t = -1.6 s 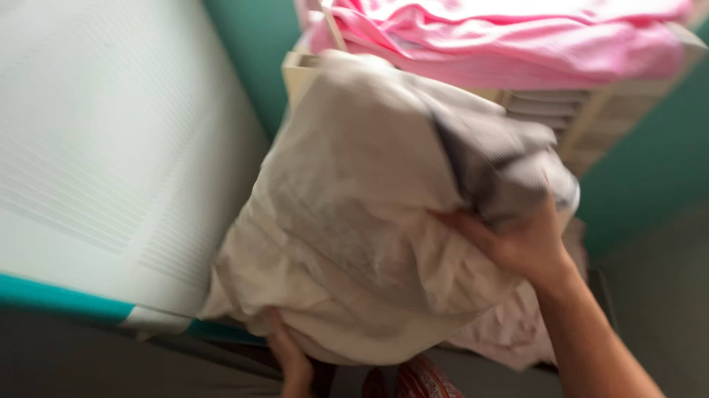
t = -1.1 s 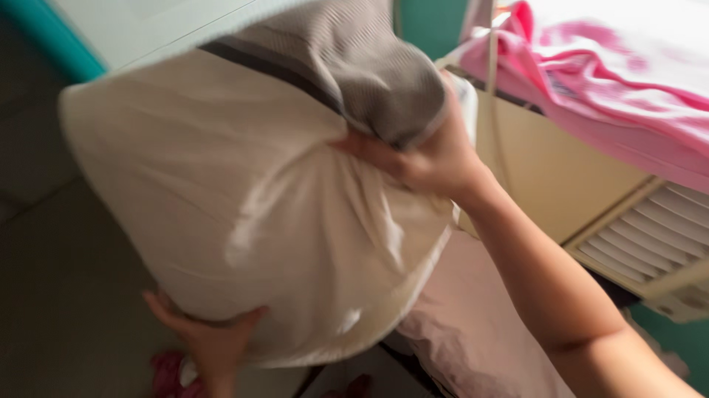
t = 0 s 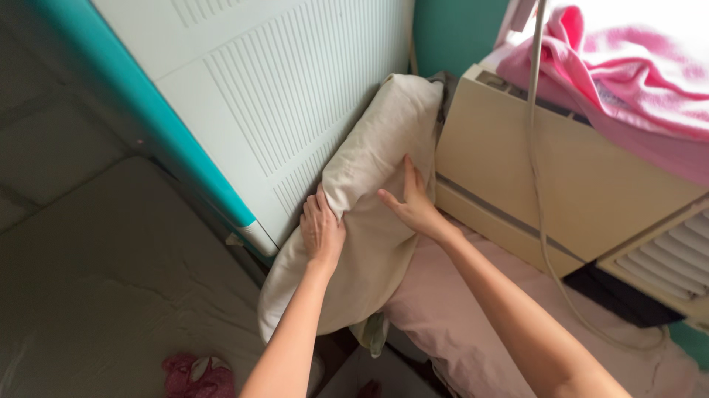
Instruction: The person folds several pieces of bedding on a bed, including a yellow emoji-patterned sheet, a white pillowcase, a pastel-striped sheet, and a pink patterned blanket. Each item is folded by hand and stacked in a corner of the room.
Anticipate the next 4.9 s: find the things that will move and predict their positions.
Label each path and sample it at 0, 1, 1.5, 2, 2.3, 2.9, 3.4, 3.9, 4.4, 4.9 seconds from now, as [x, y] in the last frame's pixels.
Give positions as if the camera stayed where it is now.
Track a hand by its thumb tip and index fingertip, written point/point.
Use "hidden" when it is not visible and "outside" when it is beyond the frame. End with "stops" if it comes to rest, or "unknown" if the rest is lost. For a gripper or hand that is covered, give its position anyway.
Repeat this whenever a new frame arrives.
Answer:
cream pillow: [354, 210] [372, 215] [367, 215] [358, 217] stops
pale pink pillow: [487, 326] [529, 348] [524, 342] [516, 336] [515, 340] [508, 329] [535, 337] [535, 337] [535, 337] hidden
left hand: [339, 217]/[321, 185] [376, 187]/[393, 154] [379, 198]/[375, 158] [475, 333]/[488, 295] [489, 329]/[495, 275] [491, 310]/[491, 264] [422, 292]/[424, 264] [371, 326]/[362, 300] outside/[258, 377] outside
right hand: [380, 194]/[410, 156] [490, 310]/[539, 297] [486, 308]/[538, 296] [499, 325]/[533, 304] [550, 390]/outside [553, 346]/[622, 359] [503, 358]/[542, 327] [394, 335]/[391, 288] outside/[263, 362] outside/[154, 394]

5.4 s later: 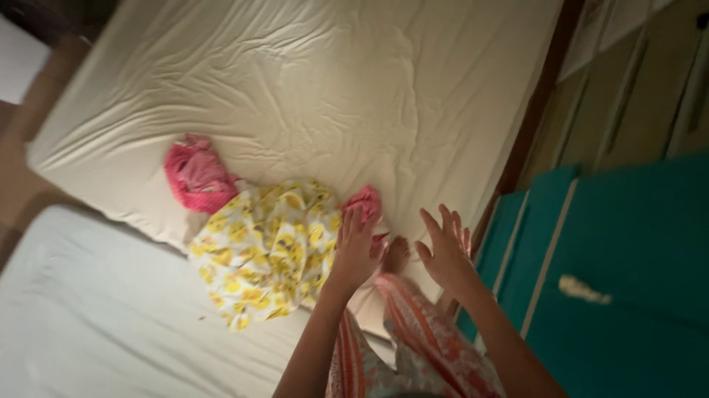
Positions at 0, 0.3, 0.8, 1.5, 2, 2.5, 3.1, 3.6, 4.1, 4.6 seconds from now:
left hand: [383, 241]/[378, 212] [391, 164]/[380, 135] [330, 58]/[313, 21] outside outside outside outside outside outside outside
right hand: [417, 243]/[424, 211] [411, 173]/[410, 141] [363, 51]/[359, 20] outside outside outside outside outside outside outside

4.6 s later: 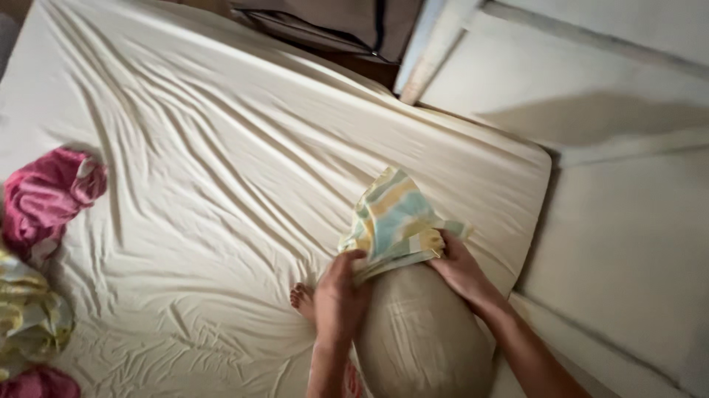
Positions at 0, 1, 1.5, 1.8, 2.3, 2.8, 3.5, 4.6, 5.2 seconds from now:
small pillow with pastel-striped case: [410, 276] [166, 247] [137, 139] outside outside outside outside outside outside
left hand: [364, 278]/[363, 254] [118, 287]/[120, 255] [14, 142]/[16, 121] outside outside outside outside outside outside
right hand: [422, 251]/[425, 231] [256, 196]/[247, 191] [254, 107]/[271, 104] [157, 28]/[167, 26] outside outside outside outside outside

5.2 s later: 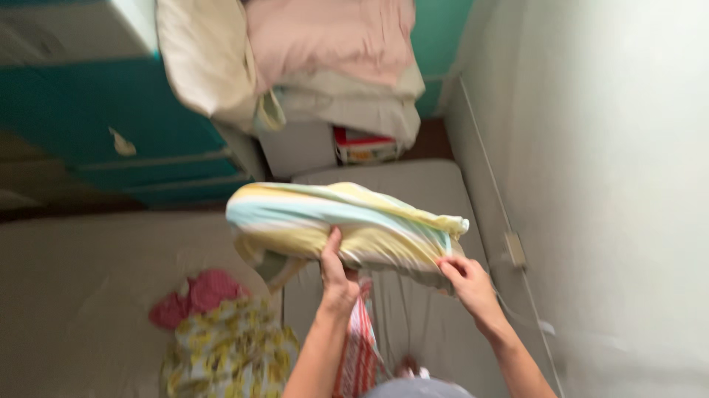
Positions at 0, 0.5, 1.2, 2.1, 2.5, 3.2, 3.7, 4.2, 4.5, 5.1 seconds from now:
small pillow with pastel-striped case: [346, 230] [360, 104] [286, 2] [288, 3] [288, 3] hidden hidden hidden hidden hidden
yellow emoji-patterned sheet: [227, 354] [227, 354] [227, 354] [227, 354] [227, 354] [227, 354] [227, 354] [227, 354] [224, 377] [208, 397]
left hand: [335, 230]/[341, 225] [350, 119]/[355, 123] [278, 44]/[265, 62] [291, 90]/[271, 95] [274, 170]/[261, 178] [280, 289]/[274, 294] [269, 313]/[269, 317] [265, 333]/[265, 333] [280, 333]/[281, 334] [273, 354]/[268, 350]
right hand: [446, 266]/[441, 266] [458, 148]/[444, 163] [366, 40]/[373, 53] [307, 60]/[303, 49] [290, 156]/[263, 147] [272, 263]/[261, 270] [261, 295]/[266, 297] [262, 323]/[261, 330] [273, 339]/[266, 345] [284, 340]/[260, 337]

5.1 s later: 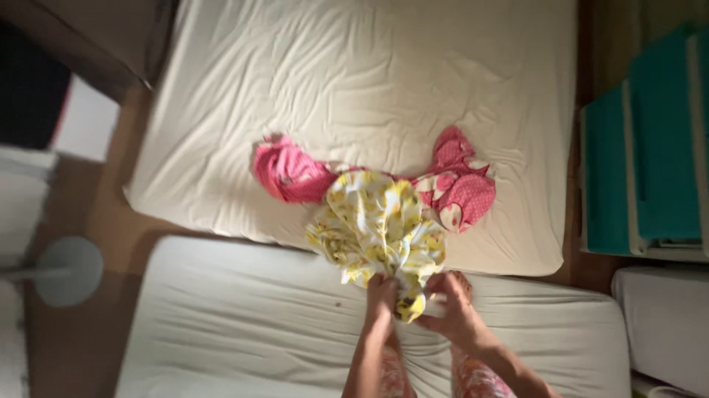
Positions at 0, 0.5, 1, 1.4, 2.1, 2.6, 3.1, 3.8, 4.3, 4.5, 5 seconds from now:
yellow emoji-patterned sheet: [377, 234] [406, 252] [538, 266] [533, 242] [485, 290] [519, 291] [518, 272] [567, 284] [465, 283] [505, 303] [542, 288]
left hand: [399, 280]/[402, 273] [447, 295]/[434, 245] [523, 310]/[511, 253] [436, 237]/[443, 218] [544, 258]/[530, 219] [503, 305]/[488, 266] [448, 292]/[438, 292] [367, 254]/[366, 240] [497, 296]/[522, 271] [429, 268]/[438, 240] [335, 246]/[335, 234]
right hand: [416, 320]/[422, 287] [489, 236]/[470, 238] outside/[639, 203] outside [521, 237]/[494, 239] [675, 236]/[618, 241] outside outside [506, 302]/[516, 259] [592, 284]/[584, 255] outside

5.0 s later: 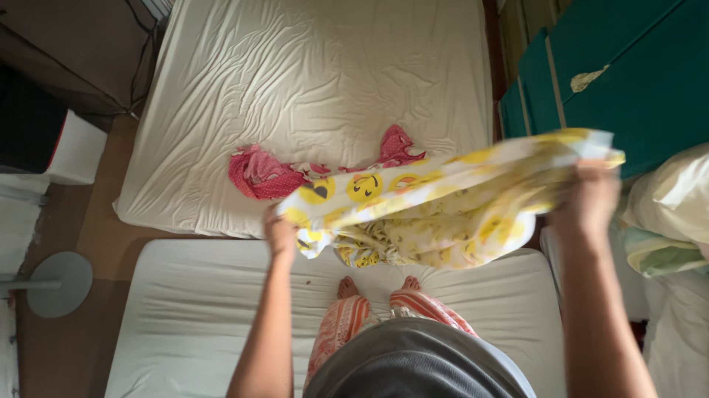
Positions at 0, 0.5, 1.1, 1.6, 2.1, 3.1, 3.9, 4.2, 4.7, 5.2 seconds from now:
yellow emoji-patterned sheet: [432, 208] [406, 204] [436, 168] [458, 155] [448, 197] [412, 209] [390, 216] [394, 218] [401, 216] [405, 218]
left hand: [287, 206]/[287, 199] [400, 188]/[413, 195] [400, 216]/[396, 209] [387, 168]/[390, 169] [428, 183]/[430, 170] [426, 206]/[411, 180] [394, 181]/[380, 150] [381, 194]/[368, 153] [397, 193]/[392, 154] [385, 204]/[395, 182]
right hand: [581, 160]/[578, 147] [429, 165]/[425, 148] [518, 108]/[497, 99] [555, 84]/[535, 81] [489, 133]/[475, 132] [450, 182]/[439, 176] [405, 186]/[410, 180] [419, 206]/[415, 209] [423, 199]/[414, 189] [412, 182]/[414, 172]

